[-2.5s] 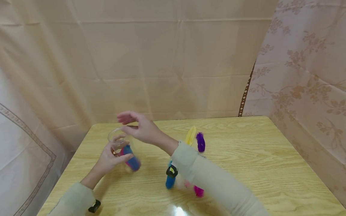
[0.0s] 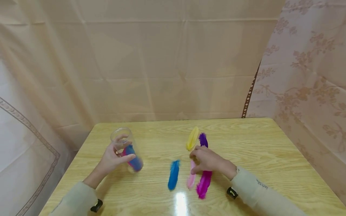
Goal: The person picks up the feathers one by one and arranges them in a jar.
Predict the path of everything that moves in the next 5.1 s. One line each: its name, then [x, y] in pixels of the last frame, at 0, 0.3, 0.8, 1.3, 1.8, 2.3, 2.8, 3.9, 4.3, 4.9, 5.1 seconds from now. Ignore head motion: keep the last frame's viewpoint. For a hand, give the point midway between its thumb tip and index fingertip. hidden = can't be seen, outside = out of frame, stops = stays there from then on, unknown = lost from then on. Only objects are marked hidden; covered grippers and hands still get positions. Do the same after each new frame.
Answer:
light pink feather: [192, 176] [192, 176] [193, 176] [193, 176] [195, 174] [194, 173] [193, 168] [189, 170] [184, 168] [181, 166] [180, 165]
right hand: [191, 164] [191, 165] [191, 166] [191, 166] [191, 163] [191, 161] [190, 158] [184, 157] [179, 154] [176, 151] [175, 150]

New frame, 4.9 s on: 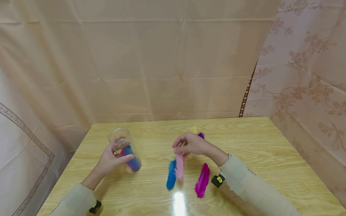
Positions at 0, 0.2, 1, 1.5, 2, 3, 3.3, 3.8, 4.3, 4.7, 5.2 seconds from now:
light pink feather: [180, 164] [179, 163] [171, 157] [165, 152] [160, 150] [137, 148] [132, 142] [124, 132] [121, 126] [120, 127] [121, 136]
left hand: [130, 146] [131, 147] [130, 145] [130, 145] [130, 146] [130, 149] [131, 151] [129, 154] [130, 147] stops
right hand: [174, 151] [173, 150] [165, 143] [159, 139] [155, 135] [131, 134] [127, 127] [121, 116] [117, 112] [115, 115] [112, 125]

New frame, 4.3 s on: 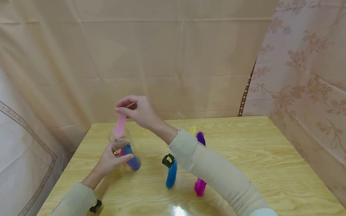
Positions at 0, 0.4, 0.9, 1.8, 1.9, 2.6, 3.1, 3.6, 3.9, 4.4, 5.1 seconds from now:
light pink feather: [121, 124] [120, 125] [121, 133] [123, 143] [123, 143] [134, 159] stops
right hand: [116, 110] [114, 113] [112, 123] [112, 134] [112, 134] [111, 134] [111, 134] [113, 134] [117, 131] [132, 128] [153, 144]

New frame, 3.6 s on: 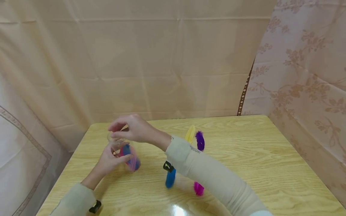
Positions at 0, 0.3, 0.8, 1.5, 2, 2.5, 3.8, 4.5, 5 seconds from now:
right hand: [112, 134] [115, 131] [131, 128] [152, 144] [168, 152] [172, 159] [172, 163] stops

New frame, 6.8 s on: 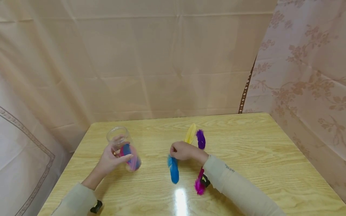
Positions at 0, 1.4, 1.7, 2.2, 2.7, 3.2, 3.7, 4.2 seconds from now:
blue feather: [173, 168] [164, 147] [163, 143] [162, 138] [160, 135] [156, 133] [156, 132] [151, 131]
right hand: [171, 154] [164, 136] [162, 133] [159, 128] [157, 125] [153, 122] [152, 120] [149, 119]

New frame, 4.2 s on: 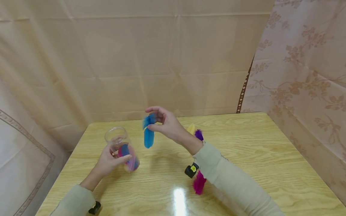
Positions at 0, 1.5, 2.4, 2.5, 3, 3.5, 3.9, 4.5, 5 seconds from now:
blue feather: [149, 131] [130, 128] [123, 125] [122, 125] [115, 128] [113, 128] [113, 129] [113, 131] [117, 135]
right hand: [147, 119] [137, 121] [125, 119] [124, 119] [115, 120] [110, 119] [108, 120] [106, 121] [105, 124]

